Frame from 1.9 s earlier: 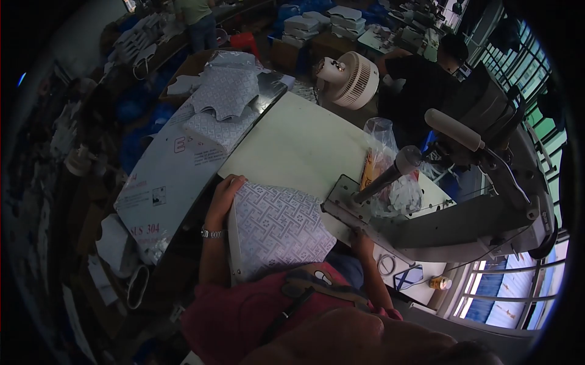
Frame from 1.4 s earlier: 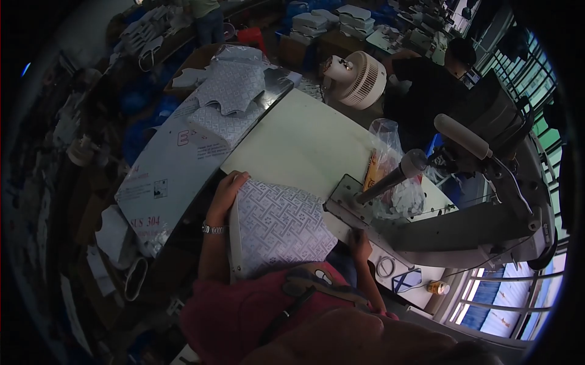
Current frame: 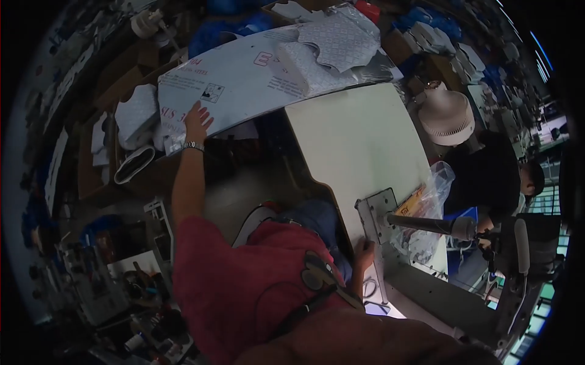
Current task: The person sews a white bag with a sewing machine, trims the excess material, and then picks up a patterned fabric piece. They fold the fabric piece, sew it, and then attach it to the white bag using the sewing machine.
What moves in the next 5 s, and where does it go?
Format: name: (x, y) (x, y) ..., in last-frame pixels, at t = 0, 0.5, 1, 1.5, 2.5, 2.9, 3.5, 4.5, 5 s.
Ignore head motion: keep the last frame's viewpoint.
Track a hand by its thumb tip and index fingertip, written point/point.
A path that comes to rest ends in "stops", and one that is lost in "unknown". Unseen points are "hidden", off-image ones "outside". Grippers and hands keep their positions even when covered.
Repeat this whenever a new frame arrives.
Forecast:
white patterned bag: (306, 71) (312, 67) (299, 107) (375, 176) (367, 206) (361, 223) (364, 200) (446, 217) (432, 218)
small black thread snips: hidden hidden hidden (385, 206) (376, 243) (379, 239) (384, 232) hidden hidden
left hand: (199, 99)/(200, 103) (312, 68)/(306, 80) (278, 117)/(283, 118) (334, 185)/(342, 146) (360, 184)/(381, 161) (314, 213)/(342, 207) (370, 133)/(375, 131) (482, 162)/(489, 137) (484, 206)/(487, 193)
right hand: (366, 239)/(368, 242) (356, 236)/(363, 238) (358, 235)/(363, 239) (378, 202)/(380, 203) (398, 225)/(383, 223) (388, 215)/(371, 213) (373, 230)/(376, 240) (462, 244)/(454, 242) (423, 244)/(419, 242)

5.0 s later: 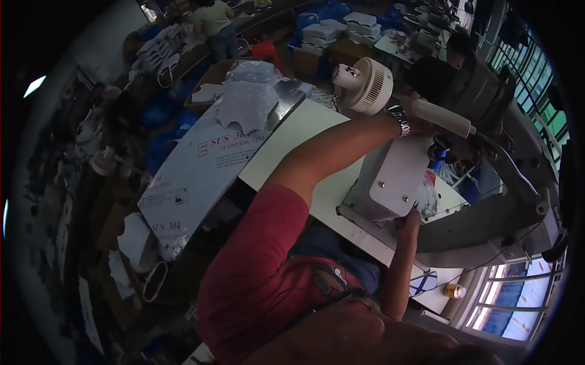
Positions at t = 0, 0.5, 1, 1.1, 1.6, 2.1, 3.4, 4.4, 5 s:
white patterned bag: (395, 173) (393, 168) (401, 158) (402, 158) (405, 167) (407, 169) (400, 167) (403, 156) (399, 165)
left hand: (431, 124)/(426, 112) (411, 190)/(416, 161) (402, 221)/(416, 192) (402, 220)/(416, 192) (406, 217)/(420, 191) (406, 215)/(422, 190) (399, 190)/(413, 188) (411, 163)/(422, 159) (409, 162)/(420, 159)
right hand: (409, 199)/(403, 200) (417, 202)/(412, 199) (425, 179)/(423, 165) (424, 180)/(421, 165) (424, 178)/(427, 162) (423, 178)/(428, 162) (400, 203)/(397, 195) (403, 194)/(400, 189) (393, 203)/(387, 200)

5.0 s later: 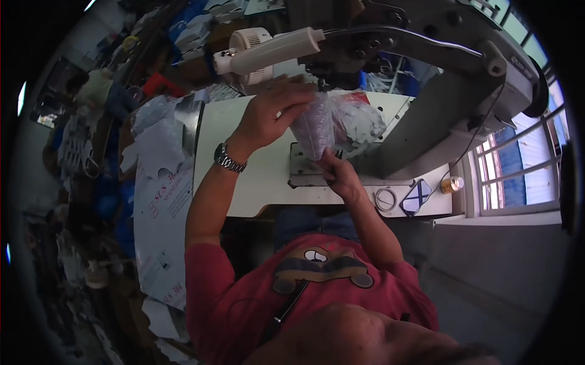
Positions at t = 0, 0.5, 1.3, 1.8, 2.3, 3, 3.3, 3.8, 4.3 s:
white patterned bag: (304, 114) (307, 113) (262, 112) (270, 124) (284, 133) (284, 156) (305, 161) (307, 144) (307, 133)
small black thread snips: (338, 154) (342, 153) (347, 146) (350, 141) (351, 145) (343, 164) (340, 178) (348, 171) (347, 162)
left hand: (304, 109)/(311, 99) (307, 108)/(312, 99) (324, 129)/(323, 103) (305, 126)/(317, 119) (308, 103)/(312, 88) (321, 102)/(306, 74) (330, 113)/(299, 72) (318, 194)/(325, 150) (311, 196)/(326, 165)
right hand: (329, 149)/(323, 150) (331, 145)/(329, 149) (342, 131)/(337, 132) (338, 131)/(334, 132) (336, 138)/(334, 141) (336, 156)/(326, 157) (331, 173)/(327, 179) (337, 167)/(333, 172) (338, 155)/(331, 161)

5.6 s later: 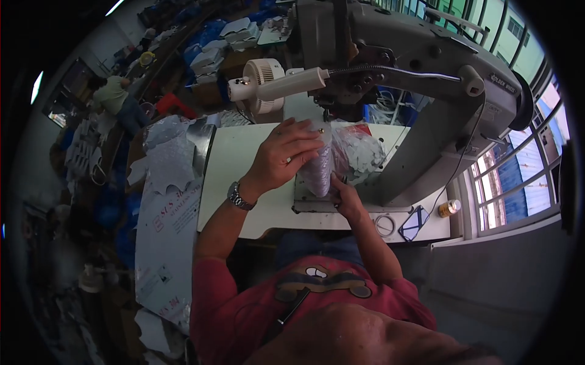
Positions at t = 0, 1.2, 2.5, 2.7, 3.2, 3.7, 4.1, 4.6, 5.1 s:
white patterned bag: (311, 141) (311, 143) (290, 158) (290, 158) (298, 185) (313, 184) (314, 180) (314, 179) (313, 174)
small black thread snips: (343, 180) (351, 174) (351, 170) (351, 173) (334, 186) (353, 196) (356, 197) (357, 196) (355, 192)
left hand: (313, 154)/(320, 145) (316, 136)/(320, 124) (311, 134)/(319, 119) (315, 126)/(319, 96) (326, 133)/(309, 105) (327, 159)/(320, 123) (323, 217)/(327, 174) (322, 235)/(314, 168) (323, 217)/(311, 155)
right hand: (332, 175)/(329, 172) (339, 168)/(335, 168) (339, 163)/(335, 166) (341, 165)/(335, 169) (334, 185)/(325, 194) (344, 189)/(340, 198) (347, 188)/(344, 200) stops

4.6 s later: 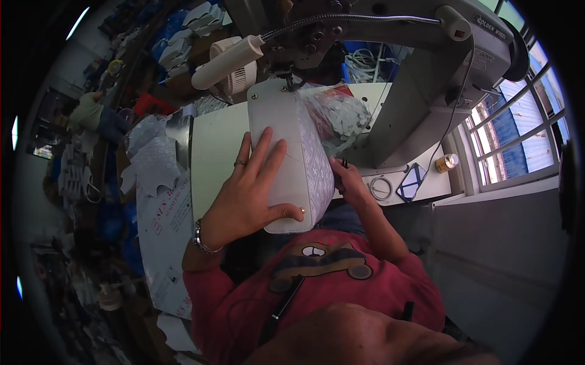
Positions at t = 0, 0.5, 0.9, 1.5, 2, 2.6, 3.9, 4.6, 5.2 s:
white patterned bag: (291, 155) (292, 149) (289, 137) (284, 129) (288, 138) (284, 139) (281, 127) (294, 123) (248, 215)
small black thread snips: (344, 164) (341, 160) (339, 149) (339, 140) hidden hidden hidden hidden hidden
black sewing machine handwheel: (517, 53) (517, 53) (517, 53) (517, 53) (517, 54) (516, 49) (514, 52) (510, 43) (512, 48)
left hand: (303, 219)/(283, 146) (301, 199)/(277, 132) (296, 167)/(275, 113) (289, 131)/(272, 90) (303, 117)/(277, 86) (301, 118)/(281, 83) (265, 72)/(258, 54) (258, 63)/(244, 60) (183, 234)/(179, 210)
right hand: (332, 157)/(331, 169) (330, 153)/(330, 167) (327, 142)/(325, 152) (335, 139)/(331, 138) unknown

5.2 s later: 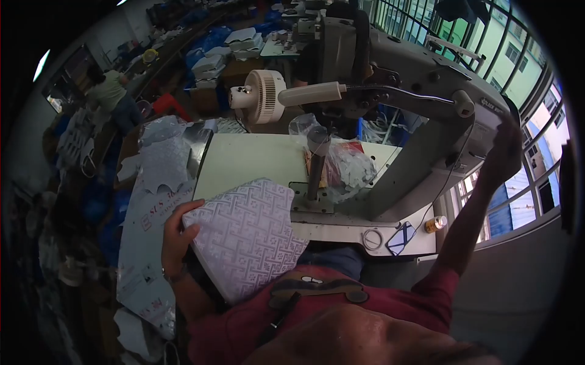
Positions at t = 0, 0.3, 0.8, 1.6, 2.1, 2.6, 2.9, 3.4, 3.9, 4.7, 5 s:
white patterned bag: (245, 237) (256, 245) (266, 243) (127, 302) (135, 333) stops
white patterned bag: (165, 164) (165, 164) (165, 164) (165, 164) (165, 164) (165, 162) (165, 163) (182, 170) (199, 197) (247, 231) (260, 230)
white patterned bag: hidden hidden hidden hidden hidden hidden hidden (190, 162) (221, 176) stops
small black thread snips: hidden (266, 226) (304, 195) (286, 224) (290, 224) (289, 219) (288, 218) (288, 218) (288, 217) (283, 220) (300, 226)
left hand: (199, 228)/(200, 205) (211, 215)/(217, 208) (205, 223)/(209, 215) (135, 355)/(136, 349) (156, 256)/(158, 256) (194, 174)/(170, 173) (187, 169)/(168, 168) (196, 195)/(188, 187) (171, 210)/(173, 204) (232, 188)/(230, 190) (197, 199)/(222, 199)
right hand: (493, 118)/(492, 116) (273, 235)/(262, 217) (306, 187)/(305, 181) (290, 228)/(290, 224) (286, 232)/(290, 223) (291, 235)/(294, 223) (290, 236)/(293, 223) (289, 236)/(292, 222) (288, 223)/(291, 222) (276, 225)/(280, 216) (289, 232)/(297, 234)

